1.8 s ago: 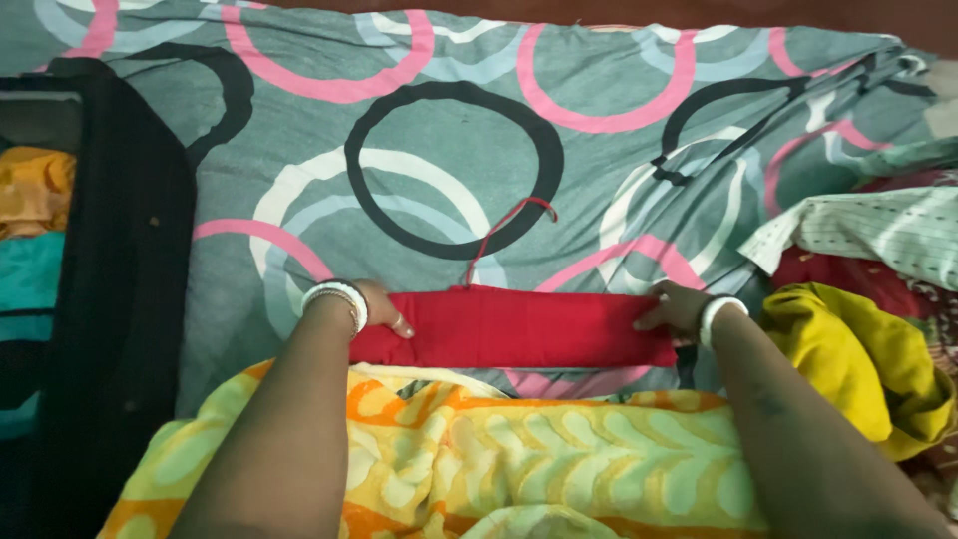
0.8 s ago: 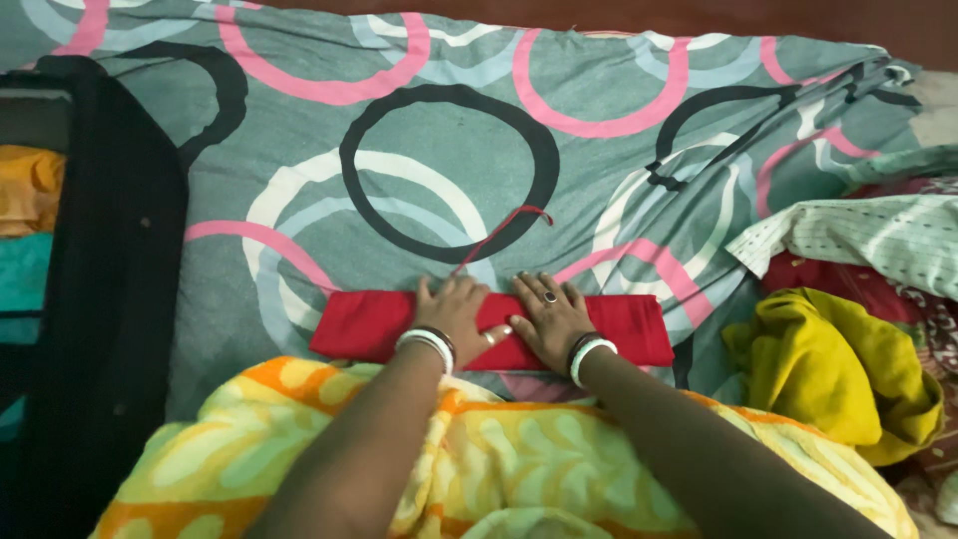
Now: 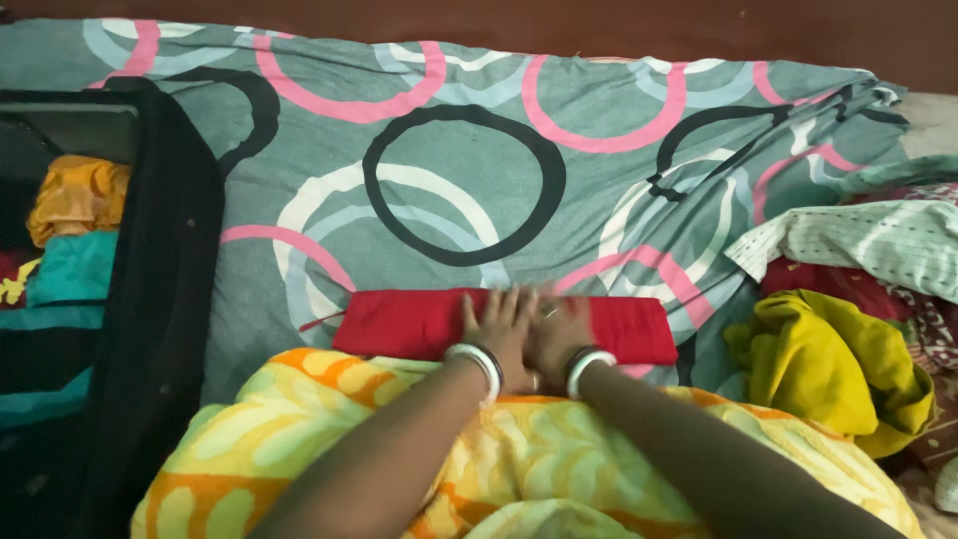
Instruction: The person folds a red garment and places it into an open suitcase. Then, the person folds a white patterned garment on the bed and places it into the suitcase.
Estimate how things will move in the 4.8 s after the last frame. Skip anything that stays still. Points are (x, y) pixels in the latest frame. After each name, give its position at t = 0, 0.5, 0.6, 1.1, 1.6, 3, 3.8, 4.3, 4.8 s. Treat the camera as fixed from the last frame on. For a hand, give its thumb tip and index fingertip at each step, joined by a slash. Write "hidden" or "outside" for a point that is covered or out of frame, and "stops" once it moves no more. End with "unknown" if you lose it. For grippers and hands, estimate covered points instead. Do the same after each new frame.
gray bedsheet with circle pattern: (494, 213) (494, 213) (494, 213) (494, 213) (494, 213) (479, 212) (463, 199) (459, 195) (445, 205)
left hand: (536, 375)/(524, 286) (525, 387)/(530, 297) (522, 385)/(527, 297) (451, 335)/(404, 272) (530, 340)/(511, 288) (413, 264)/(420, 256) (396, 189)/(388, 180) (372, 145)/(373, 141) (331, 105)/(324, 91)
right hand: (533, 346)/(531, 312) (508, 346)/(512, 293) (505, 348)/(511, 292) (612, 295)/(652, 272) (504, 335)/(517, 290) (559, 268)/(561, 265) (566, 217)/(555, 199) (551, 107)/(552, 107) (530, 142)/(535, 126)

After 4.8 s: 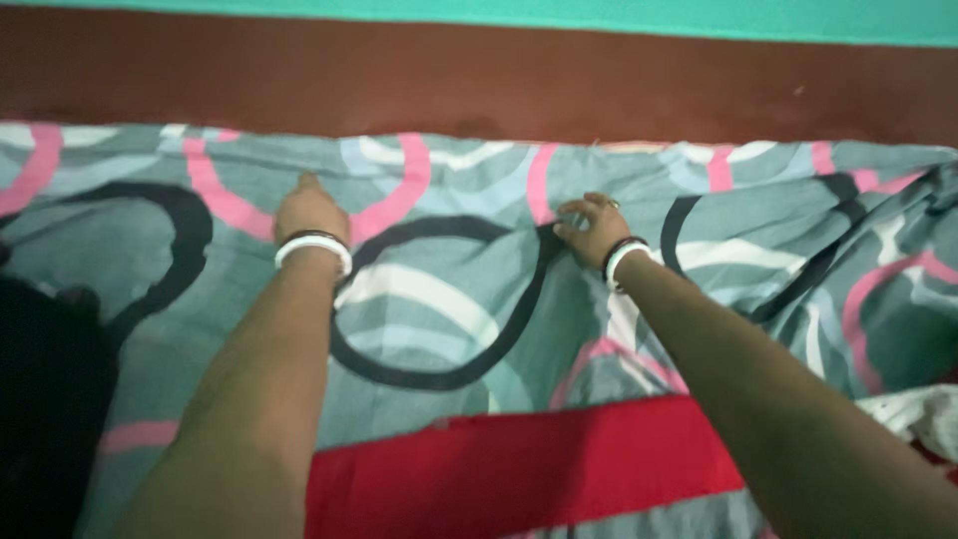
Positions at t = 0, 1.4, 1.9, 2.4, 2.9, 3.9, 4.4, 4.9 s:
red garment: (524, 470) (524, 470) (532, 437) (501, 450) (551, 398) (504, 451) (476, 448) (504, 413)
left hand: (321, 204)/(313, 185) (477, 382)/(456, 333) (441, 440)/(432, 374) (430, 453)/(424, 385) (498, 454)/(469, 376) outside/(451, 490) outside/(429, 482) outside/(413, 444)
right hand: (561, 231)/(565, 212) (516, 361)/(523, 301) (710, 370)/(714, 336) (543, 524)/(554, 426) (592, 525)/(607, 440) outside/(582, 447) (631, 522)/(595, 439) (653, 430)/(625, 379)

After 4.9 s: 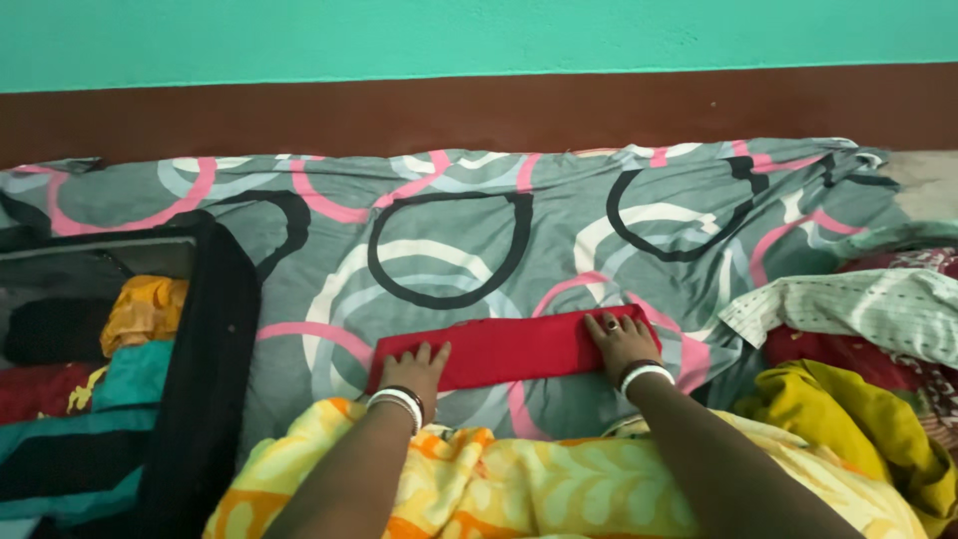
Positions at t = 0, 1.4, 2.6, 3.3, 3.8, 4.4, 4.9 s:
red garment: (512, 349) (523, 359) (529, 359) (575, 358) stops
left hand: (427, 410)/(446, 344) (412, 348)/(383, 322) (414, 354)/(404, 342) (503, 351)/(518, 327) (505, 398)/(523, 340) (495, 412)/(517, 360) (501, 361)/(494, 342)
right hand: (610, 349)/(591, 316) (575, 319)/(581, 303) (496, 334)/(480, 337) (517, 336)/(515, 325) (578, 343)/(584, 330) (504, 353)/(513, 316) (538, 343)/(541, 323)

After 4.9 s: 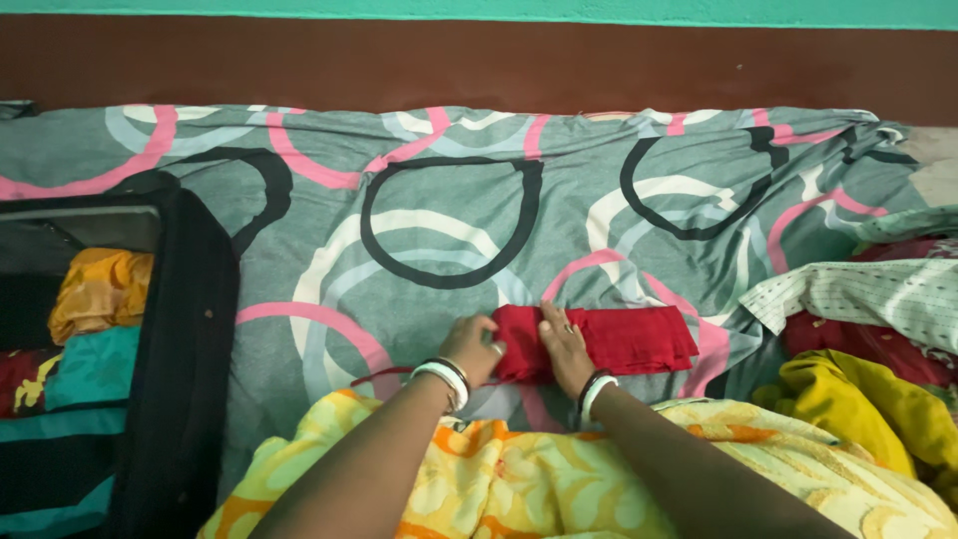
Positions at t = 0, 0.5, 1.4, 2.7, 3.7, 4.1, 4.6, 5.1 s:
red garment: (593, 341) (602, 345) (554, 339) (542, 364) (560, 423) (563, 383) (537, 374) (534, 365)
left hand: (505, 349)/(495, 326) (535, 354)/(516, 342) (555, 404)/(535, 308) (525, 433)/(545, 350) (569, 456)/(533, 336) (543, 359)/(532, 329) (518, 325)/(501, 335) (517, 324)/(489, 316)
right hand: (544, 328)/(545, 303) (557, 324)/(552, 304) (570, 294)/(543, 307) (555, 334)/(570, 312) (573, 460)/(546, 394) (577, 360)/(602, 301) (565, 328)/(554, 329) (553, 321)/(548, 324)

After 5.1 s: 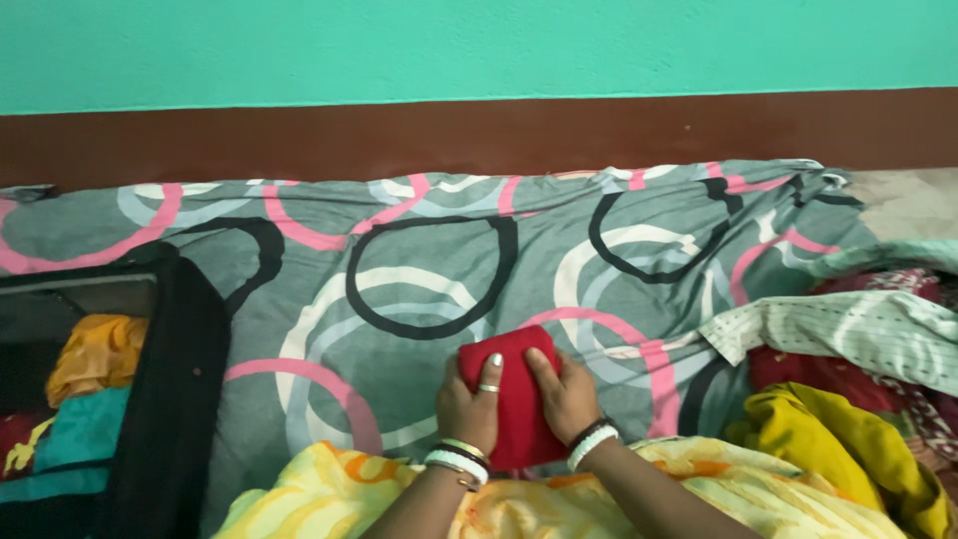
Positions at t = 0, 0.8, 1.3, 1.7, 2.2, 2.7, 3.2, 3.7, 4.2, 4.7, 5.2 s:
red garment: (516, 395) (522, 403) (501, 367) (511, 357) (501, 376) outside outside (70, 383) (168, 344) (142, 310) (145, 317)
left hand: (497, 356)/(475, 350) (490, 337)/(467, 340) (423, 325)/(432, 334) (469, 344)/(478, 342) (477, 360)/(456, 349) (253, 473)/(278, 427) (72, 538)/(88, 494) (111, 374)/(132, 360) (219, 354)/(164, 387) (224, 344)/(176, 306) (241, 359)/(208, 316)
right hand: (531, 353)/(531, 357) (550, 393)/(537, 354) (529, 358)/(522, 343) (576, 336)/(556, 332) (549, 355)/(526, 342) (315, 417)/(306, 420) (193, 495)/(184, 452) (170, 358)/(190, 322) (256, 343)/(249, 312) (238, 324)/(230, 295) (238, 349)/(221, 318)

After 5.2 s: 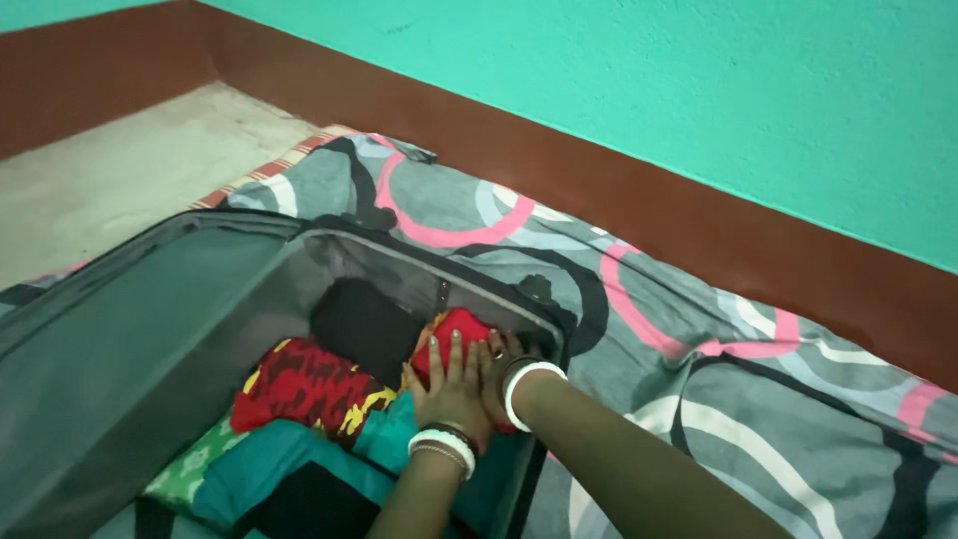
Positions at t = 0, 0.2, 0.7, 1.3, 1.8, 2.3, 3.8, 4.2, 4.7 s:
red garment: (460, 352) (463, 354) (489, 352) (493, 365) (485, 487) stops
left hand: (485, 403)/(473, 340) (490, 390)/(474, 336) (490, 387)/(475, 334) (476, 385)/(472, 340) (673, 494)/(646, 449) outside outside (609, 463)/(598, 457) outside/(749, 517)
right hand: (486, 391)/(479, 344) (481, 383)/(478, 338) (489, 423)/(491, 405) (481, 459)/(482, 419) outside/(682, 523) unknown

